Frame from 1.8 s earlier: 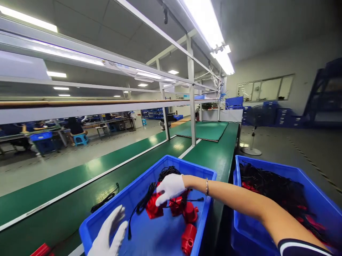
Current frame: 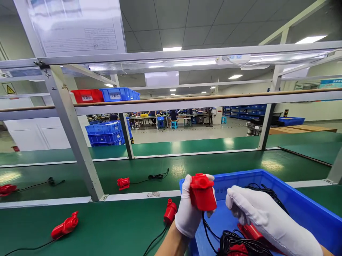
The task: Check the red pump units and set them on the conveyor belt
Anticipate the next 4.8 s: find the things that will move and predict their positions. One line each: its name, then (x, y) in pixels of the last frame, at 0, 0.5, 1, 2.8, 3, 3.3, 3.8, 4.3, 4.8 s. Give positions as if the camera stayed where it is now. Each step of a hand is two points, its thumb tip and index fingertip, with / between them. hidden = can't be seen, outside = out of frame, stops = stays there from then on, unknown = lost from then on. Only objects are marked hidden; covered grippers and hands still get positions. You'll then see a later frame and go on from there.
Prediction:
red pump with black cord: (203, 193) (214, 204) hidden (163, 171) stops
red pump with black cord: hidden hidden hidden (198, 188) (197, 189) (201, 200) (212, 207) (228, 139) (216, 135)
left hand: (188, 176)/(211, 180) (223, 230)/(200, 188) (169, 181)/(165, 165) (198, 188)/(198, 184) (186, 183)/(203, 193) (185, 185)/(212, 187) (221, 235)/(205, 190) (190, 186)/(186, 171) (212, 205)/(213, 195)
right hand: (230, 193)/(233, 213) (225, 213)/(220, 214) unknown

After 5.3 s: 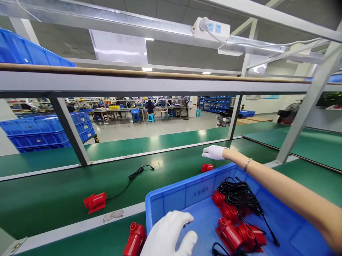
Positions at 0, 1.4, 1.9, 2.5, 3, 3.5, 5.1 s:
red pump with black cord: hidden outside outside (202, 200) (206, 191) (210, 184) (197, 179)
left hand: (191, 233)/(193, 220) (143, 224)/(190, 228) outside/(166, 253) (178, 246)/(180, 219) (178, 243)/(183, 228) outside/(197, 246) outside/(196, 243)
right hand: (203, 155)/(206, 156) (199, 244)/(196, 251) outside (224, 193)/(208, 230) (222, 179)/(227, 213) (228, 175)/(227, 204) (202, 163)/(204, 162)

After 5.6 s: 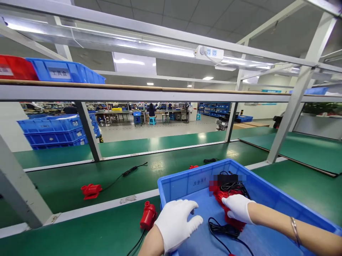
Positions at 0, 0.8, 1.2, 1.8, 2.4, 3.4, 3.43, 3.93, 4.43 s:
red pump with black cord: (234, 217) (181, 192) (184, 191) (186, 192) (195, 196) (190, 192) (190, 192) (193, 186) hidden
left hand: (201, 220)/(200, 209) (185, 189)/(196, 182) (183, 191)/(199, 186) (189, 199)/(193, 179) (190, 206)/(188, 187) (202, 212)/(192, 188) (200, 208)/(192, 189) (193, 201)/(190, 206) (195, 204)/(194, 205)
right hand: (230, 216)/(228, 209) (200, 174)/(197, 180) (201, 180)/(194, 180) (209, 179)/(204, 189) (205, 201)/(200, 199) (201, 175)/(204, 197) (202, 174)/(206, 198) (206, 169)/(213, 195) unknown

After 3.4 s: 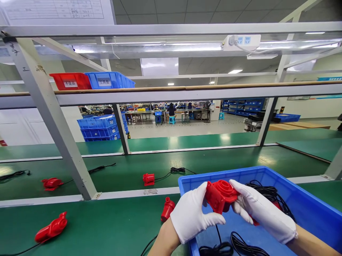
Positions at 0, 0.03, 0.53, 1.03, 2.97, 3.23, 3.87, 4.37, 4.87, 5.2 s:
red pump with black cord: (221, 196) (221, 196) (224, 190) hidden (203, 173) stops
red pump with black cord: hidden hidden hidden hidden hidden (223, 203) (221, 197) (222, 198) (223, 203) (224, 203)
left hand: (229, 220)/(217, 192) (226, 216)/(217, 193) (217, 206)/(213, 210) (220, 210)/(218, 210) (219, 208)/(218, 209) (220, 206)/(211, 186) (222, 202)/(213, 184) (220, 201)/(214, 183) (206, 193)/(211, 179) (208, 194)/(213, 180)
right hand: (228, 179)/(231, 205) (229, 179)/(233, 206) (234, 174)/(243, 204) unknown

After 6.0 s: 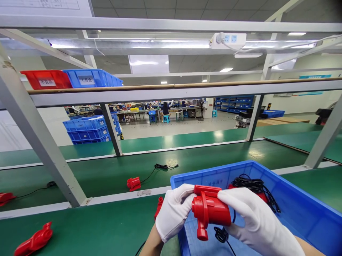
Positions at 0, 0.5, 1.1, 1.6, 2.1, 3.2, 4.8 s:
red pump with black cord: (211, 210) (216, 202) (234, 122) (207, 153) (141, 172) stops
red pump with black cord: hidden hidden (242, 202) (242, 202) (242, 202) (207, 194) (210, 203)
left hand: (197, 193)/(204, 187) (206, 197)/(210, 198) (220, 232)/(216, 217) unknown
right hand: (226, 212)/(220, 196) (223, 218)/(215, 211) (252, 115)/(257, 117) (211, 157)/(212, 156) (207, 160)/(208, 159) (210, 178)/(215, 184) (219, 224)/(210, 209)

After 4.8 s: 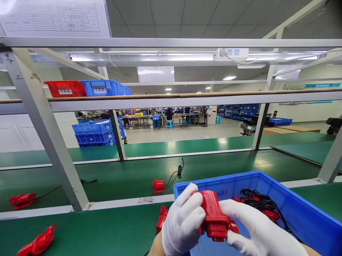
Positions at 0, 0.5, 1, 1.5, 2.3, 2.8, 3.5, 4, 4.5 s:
red pump with black cord: (215, 215) (221, 169) (228, 150) (217, 175) stops
red pump with black cord: (236, 203) (236, 203) (236, 203) (236, 203) (225, 203) (207, 199) (213, 203) (215, 214) (216, 214)
left hand: (202, 218)/(204, 214) (213, 214)/(200, 186) (212, 219)/(212, 206) (210, 219)/(212, 207) (213, 214)/(201, 189) (195, 194)/(207, 186) (218, 219)/(201, 191) (200, 216)/(203, 215) (220, 235)/(204, 199)
right hand: (224, 239)/(214, 222) (229, 165)/(235, 179) (226, 147)/(231, 148) (218, 168)/(221, 168) (221, 191)/(231, 199) (220, 187)/(222, 201) (229, 191)/(229, 205) (227, 234)/(219, 226) (226, 222)/(225, 220)

